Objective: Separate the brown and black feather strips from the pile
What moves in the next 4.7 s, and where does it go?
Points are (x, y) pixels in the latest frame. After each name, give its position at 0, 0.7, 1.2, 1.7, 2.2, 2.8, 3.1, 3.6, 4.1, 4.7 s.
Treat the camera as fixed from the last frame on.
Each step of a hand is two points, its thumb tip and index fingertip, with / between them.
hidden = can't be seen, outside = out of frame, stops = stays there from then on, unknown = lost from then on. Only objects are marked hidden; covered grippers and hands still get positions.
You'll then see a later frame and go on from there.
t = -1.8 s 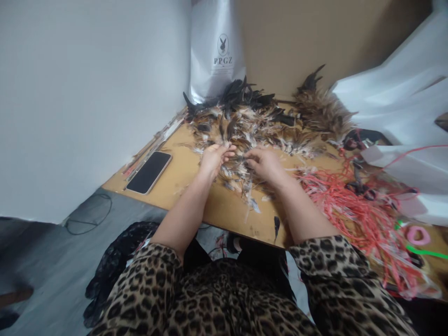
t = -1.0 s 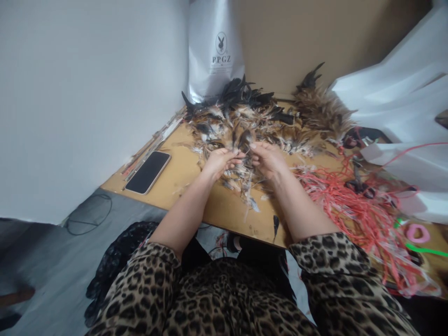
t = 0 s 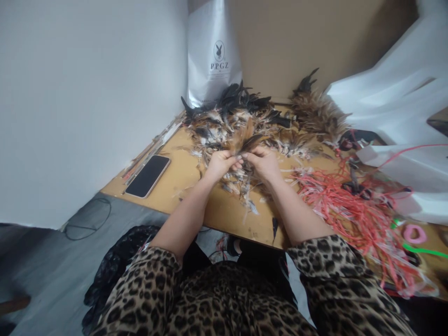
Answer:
bunch of brown feathers: (242, 145) (241, 147) (225, 139) (225, 137) (229, 138) (239, 143) stops
left hand: (243, 156)/(242, 160) (245, 159)/(243, 164) (230, 147)/(230, 150) (230, 147)/(231, 149) (233, 149)/(234, 150) (240, 156)/(242, 157) (236, 154)/(237, 154) (239, 155)/(240, 157) (244, 158)/(241, 164) (240, 155)/(241, 159)
right hand: (244, 154)/(246, 157) (243, 155)/(245, 158) (244, 170)/(242, 172) (246, 160)/(247, 162) (250, 150)/(252, 153) (246, 149)/(248, 152) (252, 145)/(248, 149) (244, 150)/(247, 155) stops

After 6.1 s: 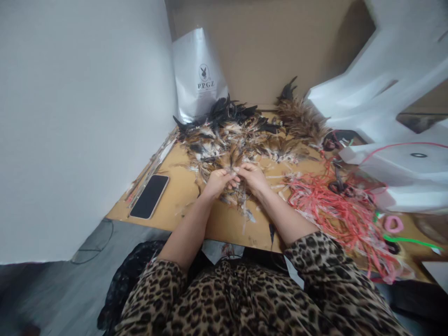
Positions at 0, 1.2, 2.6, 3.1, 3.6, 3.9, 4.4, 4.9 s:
bunch of brown feathers: (234, 161) (226, 158) (230, 166) (233, 166) (232, 166) (232, 168) (225, 171) (219, 173)
pale plastic tie string: hidden (281, 194) (247, 179) (245, 177) (242, 175) (239, 177) stops
left hand: (237, 174)/(238, 179) (231, 169)/(233, 172) (234, 176)/(238, 177) (236, 178)/(239, 179) (236, 175)/(237, 178) (239, 177)/(238, 181) (242, 184)/(239, 188) (242, 192)/(239, 193)
right hand: (235, 169)/(239, 173) (294, 166)/(294, 166) (249, 177)/(248, 176) (245, 169)/(245, 170) (247, 174)/(246, 176) (244, 174)/(242, 176) (241, 175)/(240, 179) (233, 186)/(237, 189)

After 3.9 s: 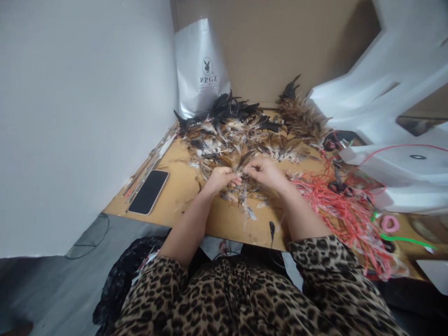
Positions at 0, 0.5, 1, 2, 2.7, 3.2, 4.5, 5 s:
bunch of brown feathers: (234, 165) (227, 168) (221, 169) (249, 170) (239, 165) (237, 162) stops
left hand: (242, 174)/(239, 178) (244, 181)/(241, 185) (244, 189)/(241, 190) (246, 179)/(243, 185) (240, 171)/(239, 174) (236, 167)/(235, 169) stops
right hand: (247, 171)/(244, 173) (244, 172)/(242, 176) (236, 183)/(239, 186) (244, 174)/(249, 178) (243, 176)/(243, 181) (241, 176)/(242, 182) (240, 173)/(238, 177) (239, 169)/(238, 170)

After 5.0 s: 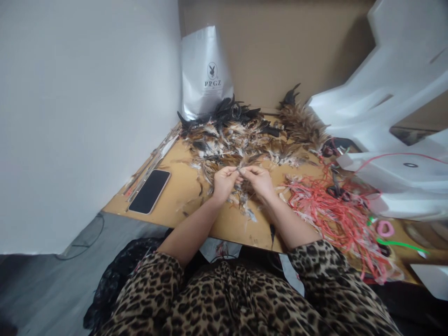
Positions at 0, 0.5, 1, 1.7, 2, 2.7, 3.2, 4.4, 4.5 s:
left hand: (241, 171)/(240, 171) (246, 174)/(244, 172) (246, 175)/(245, 179) (241, 171)/(241, 173) (239, 169)/(243, 169) (244, 174)/(242, 169) (241, 171)/(239, 166) (242, 171)/(241, 170) (242, 171)/(241, 170)

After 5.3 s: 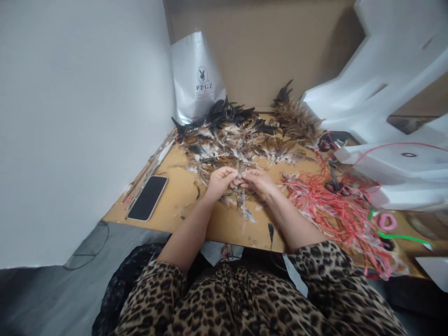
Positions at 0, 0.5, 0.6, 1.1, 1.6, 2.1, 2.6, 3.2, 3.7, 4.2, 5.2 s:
left hand: (237, 174)/(236, 174) (240, 176)/(236, 175) (240, 177)/(238, 176) (240, 176)/(238, 177) (240, 176)/(238, 177) (241, 177)/(237, 177) (242, 180)/(240, 180) (243, 181)/(240, 179) (238, 177)/(235, 175) (241, 180)/(238, 176) (235, 178)/(239, 172)

